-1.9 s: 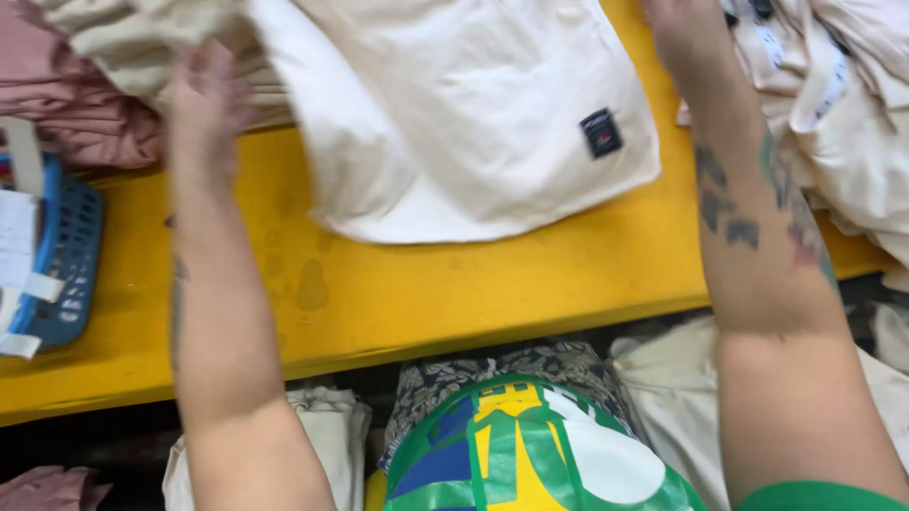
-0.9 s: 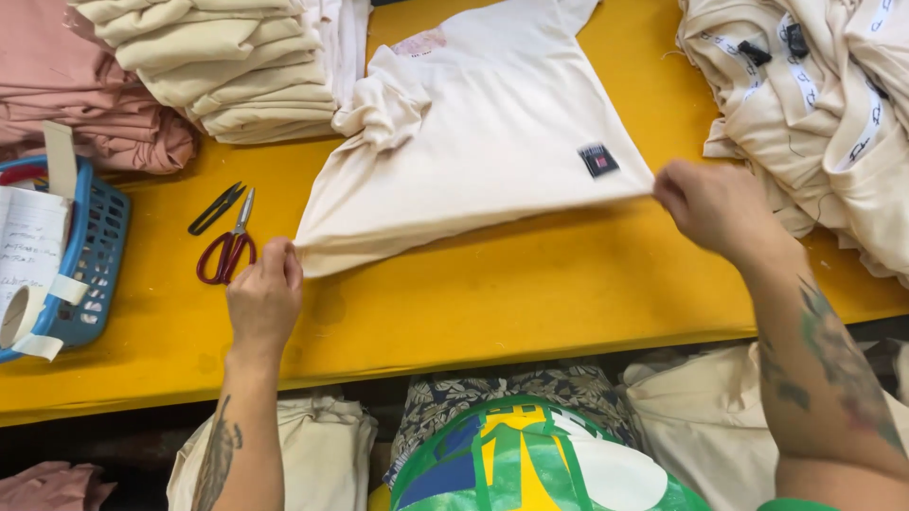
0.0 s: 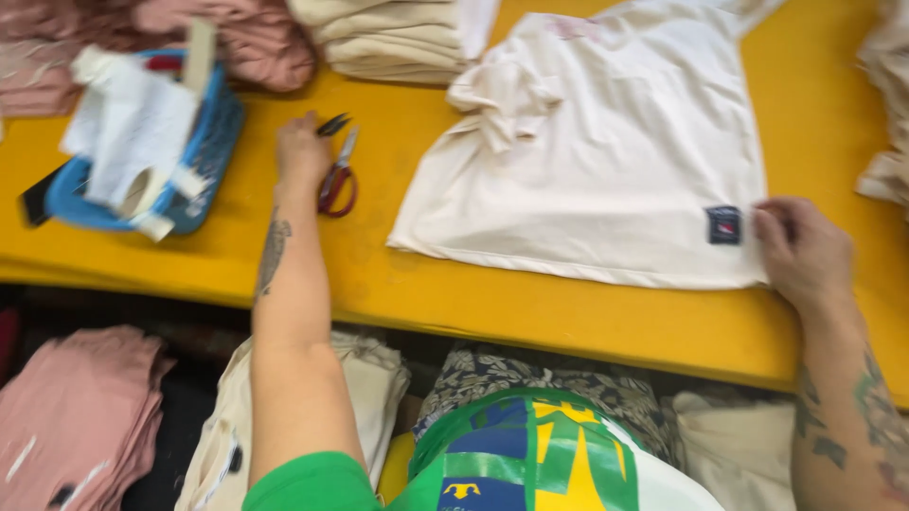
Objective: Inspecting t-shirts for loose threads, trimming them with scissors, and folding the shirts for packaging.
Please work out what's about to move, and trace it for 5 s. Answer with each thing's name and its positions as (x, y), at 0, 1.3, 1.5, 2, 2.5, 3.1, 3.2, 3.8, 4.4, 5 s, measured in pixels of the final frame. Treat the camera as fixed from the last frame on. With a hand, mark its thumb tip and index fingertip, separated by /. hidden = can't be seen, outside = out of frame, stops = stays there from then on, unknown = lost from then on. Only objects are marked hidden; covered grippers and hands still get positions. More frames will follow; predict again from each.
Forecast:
cream t-shirt: (604, 153) (592, 170) (595, 166) (598, 166) (589, 168) (587, 144) (587, 133) (601, 113) (607, 112) (588, 145)
black thread snips: (330, 128) (744, 223) (738, 210) (748, 221) (438, 187) (361, 225) (358, 208) (377, 193) (386, 190) (370, 213)
left hand: (322, 135)/(319, 120) (693, 221)/(703, 211) (686, 210)/(695, 200) (695, 218)/(706, 209) (441, 181)/(444, 168) (387, 215)/(383, 221) (390, 196)/(385, 199) (399, 173)/(393, 158) (397, 163)/(397, 153) (388, 218)/(382, 188)
right hand: (762, 215)/(760, 208) (736, 223)/(740, 224) (742, 220)/(742, 220) (738, 221)/(740, 221) (821, 272)/(891, 239) (818, 241)/(826, 240) (819, 209)/(806, 185) (786, 182)/(813, 163) (797, 165)/(817, 151) (748, 243)/(735, 233)

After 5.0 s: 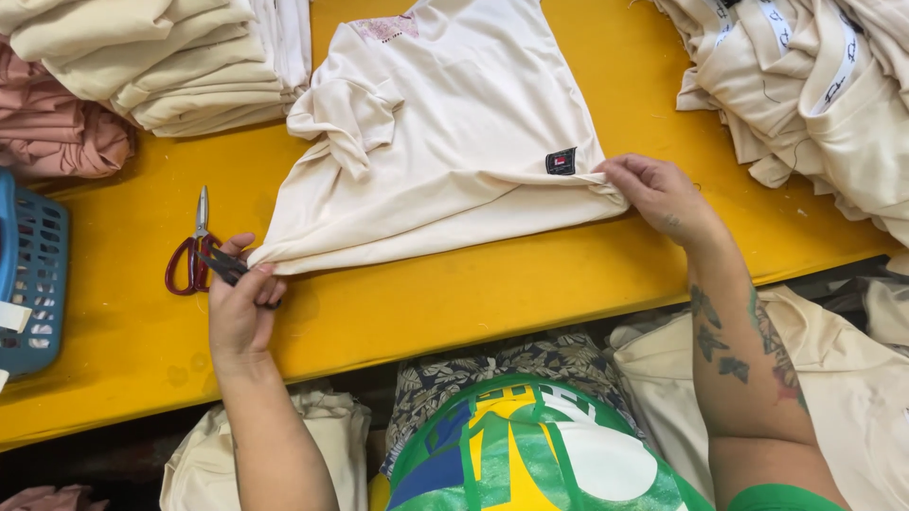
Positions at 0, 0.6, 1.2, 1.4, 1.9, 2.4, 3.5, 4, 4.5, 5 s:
cream t-shirt: (447, 128) (452, 127) (447, 124) (447, 126) (445, 137) (438, 156) (414, 275) (427, 280) (435, 289) (448, 268)
black thread snips: (234, 271) (292, 290) (290, 282) (279, 283) (257, 301) (223, 326) (364, 289) (359, 232) (415, 207) (408, 202)
left hand: (272, 265)/(254, 236) (331, 291)/(328, 275) (330, 281)/(324, 272) (313, 277)/(308, 272) (287, 289)/(279, 295) (232, 314)/(226, 310) (389, 272)/(379, 250) (394, 213)/(386, 224) (436, 203)/(431, 192) (434, 189)/(435, 190)
right hand: (612, 174)/(600, 168) (661, 125)/(667, 129) (634, 156)/(640, 148) (636, 165)/(646, 147) (658, 165)/(657, 154) (659, 213)/(632, 196) (471, 296)/(488, 261) (497, 259)/(495, 244) (490, 272)/(493, 260) (554, 171)/(545, 157)

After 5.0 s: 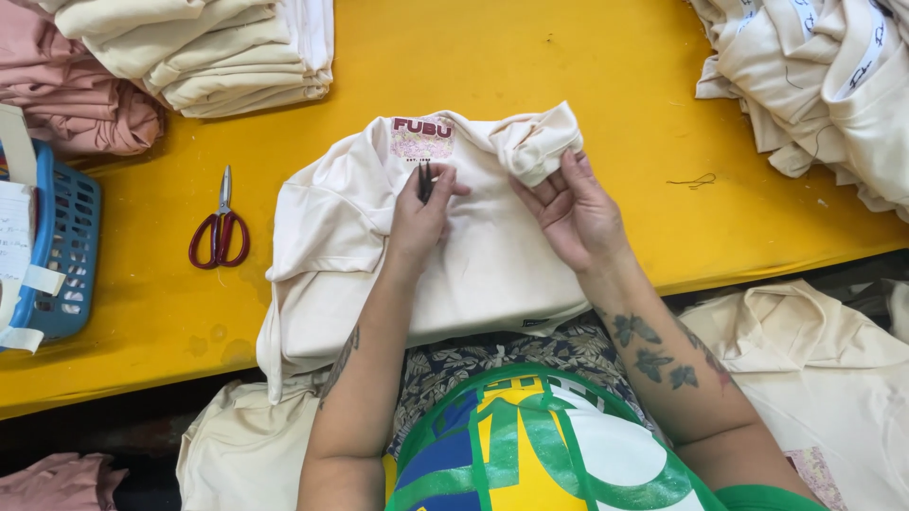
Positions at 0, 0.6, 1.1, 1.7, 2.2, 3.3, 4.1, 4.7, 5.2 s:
cream t-shirt: (462, 248) (430, 263) (433, 258) (435, 259) (453, 274) (457, 276) (464, 279) stops
black thread snips: (425, 182) (408, 209) stops
red-handled scissors: (222, 221) (222, 221) (227, 240) (369, 224) (456, 209) (463, 212) stops
left hand: (450, 169)/(451, 171) (347, 185)/(346, 173) (234, 251)/(204, 248) (380, 239)/(369, 207) (437, 240)/(443, 202) (440, 236)/(445, 207) (443, 246)/(449, 214) (443, 249)/(448, 216) (444, 249)/(448, 223)
right hand: (569, 152)/(560, 138) (537, 175)/(538, 152) (570, 149)/(566, 137) (535, 172)/(527, 156) (528, 174)/(515, 169) (522, 181)/(512, 178) (512, 185)/(522, 160) (509, 191)/(517, 166) (511, 194)/(516, 169)

